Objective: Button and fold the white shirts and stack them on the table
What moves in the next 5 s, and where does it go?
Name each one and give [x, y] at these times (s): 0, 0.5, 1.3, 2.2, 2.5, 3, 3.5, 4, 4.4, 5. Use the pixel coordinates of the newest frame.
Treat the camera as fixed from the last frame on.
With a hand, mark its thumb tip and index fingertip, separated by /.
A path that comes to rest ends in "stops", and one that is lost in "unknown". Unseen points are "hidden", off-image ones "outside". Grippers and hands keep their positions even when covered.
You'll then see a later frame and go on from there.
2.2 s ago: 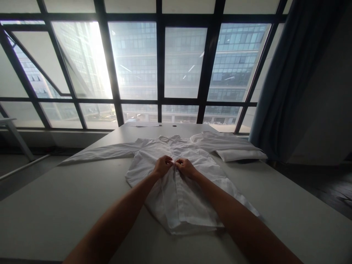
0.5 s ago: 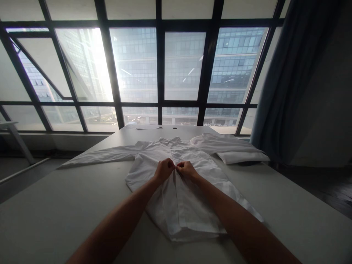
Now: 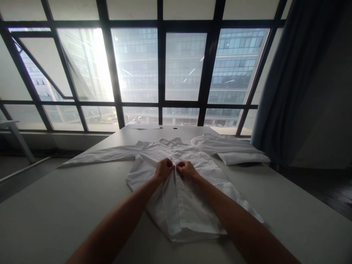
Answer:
left hand: [173, 166]/[172, 166] [172, 166]/[172, 165] [174, 165]/[169, 163] [172, 168]/[170, 165] [175, 167]/[170, 163] [174, 166]/[166, 163] [175, 166]/[169, 165] [172, 171]/[173, 170] [159, 185]/[158, 179] [148, 177]/[145, 186]
right hand: [176, 168]/[176, 168] [176, 167]/[175, 168] [176, 167]/[176, 168] [176, 168]/[176, 170] [176, 167]/[177, 169] [176, 166]/[176, 168] [178, 165]/[177, 168] [179, 167]/[180, 168] [181, 168]/[181, 165] [185, 168]/[185, 165]

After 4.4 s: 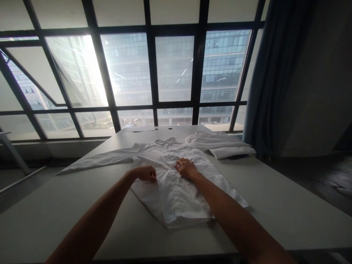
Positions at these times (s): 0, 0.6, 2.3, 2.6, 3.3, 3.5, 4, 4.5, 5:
white long-sleeved button-up shirt: [172, 175] [170, 178] [168, 173] [167, 167] [168, 166] [166, 162] [167, 165] stops
left hand: [155, 182]/[153, 177] [143, 175]/[141, 184] [137, 152]/[135, 149] unknown

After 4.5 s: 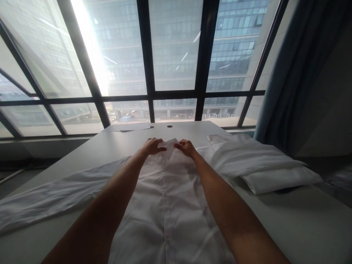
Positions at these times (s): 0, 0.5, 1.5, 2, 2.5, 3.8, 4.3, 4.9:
white long-sleeved button-up shirt: [165, 204] [166, 205] [167, 208] [167, 207] [167, 207] [169, 202] [167, 245] outside
left hand: [166, 149]/[164, 143] [152, 146]/[151, 139] [146, 156]/[141, 151] [159, 160]/[159, 153] [152, 158]/[147, 153] unknown
right hand: [174, 145]/[177, 147] [177, 145]/[179, 139] [187, 148]/[192, 144] [170, 157]/[170, 150] [169, 165]/[174, 158] [188, 166]/[192, 160] [183, 172]/[184, 168] outside/[170, 225]

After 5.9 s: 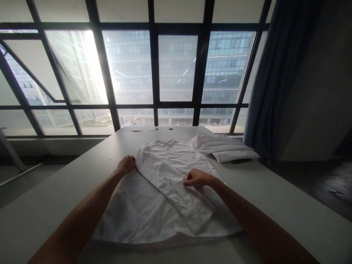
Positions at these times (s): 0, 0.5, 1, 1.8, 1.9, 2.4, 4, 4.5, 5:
white long-sleeved button-up shirt: [171, 180] [171, 181] [171, 180] [170, 180] [171, 179] [171, 172] [174, 173] stops
left hand: [133, 162]/[135, 161] [133, 158]/[132, 161] [135, 156]/[132, 160] [151, 154]/[150, 151] [154, 152]/[152, 149] [152, 149]/[152, 148] [154, 149]/[151, 146] [155, 153]/[152, 149] [155, 153]/[153, 150]
right hand: [184, 185]/[190, 186] [189, 187]/[193, 187] [192, 194]/[199, 190] [173, 184]/[170, 175] [171, 177]/[169, 169] [173, 172]/[172, 164] [178, 168]/[175, 161] unknown

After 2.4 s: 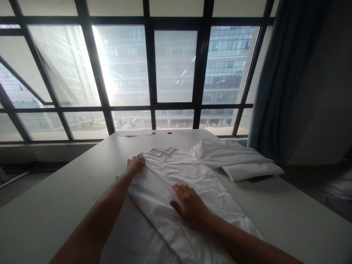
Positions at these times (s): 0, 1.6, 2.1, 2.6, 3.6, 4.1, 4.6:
white long-sleeved button-up shirt: [169, 199] [172, 203] [172, 199] [171, 197] [165, 216] [166, 223] [163, 224]
left hand: [145, 160]/[146, 158] [148, 161]/[145, 157] [150, 167]/[146, 161] [150, 167]/[147, 162] [120, 223]/[116, 218] [110, 261]/[103, 242] outside/[86, 251]
right hand: [171, 202]/[171, 187] [178, 196]/[174, 183] unknown

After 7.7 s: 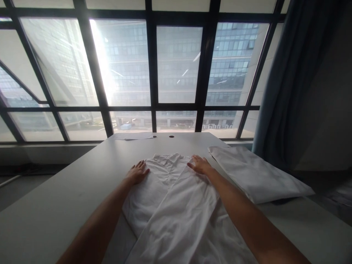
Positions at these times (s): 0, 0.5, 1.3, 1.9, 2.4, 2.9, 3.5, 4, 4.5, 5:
white long-sleeved button-up shirt: [172, 205] [172, 205] [172, 205] [172, 205] [172, 209] [173, 219] [173, 214] [174, 207] stops
left hand: [149, 169]/[147, 163] [148, 169]/[146, 163] [151, 186]/[149, 176] [130, 177]/[131, 172] [128, 183]/[128, 175] [131, 204]/[129, 177] [142, 174]/[143, 173] [145, 174]/[144, 166] [153, 170]/[151, 163] [171, 184]/[173, 174]
right hand: [187, 166]/[191, 159] [188, 166]/[191, 160] [196, 183]/[197, 173] [199, 177]/[202, 169] [196, 213]/[211, 216] [230, 251]/[228, 234] [214, 225]/[216, 217] [191, 196]/[189, 183] [191, 196]/[187, 182] [180, 214]/[174, 193]

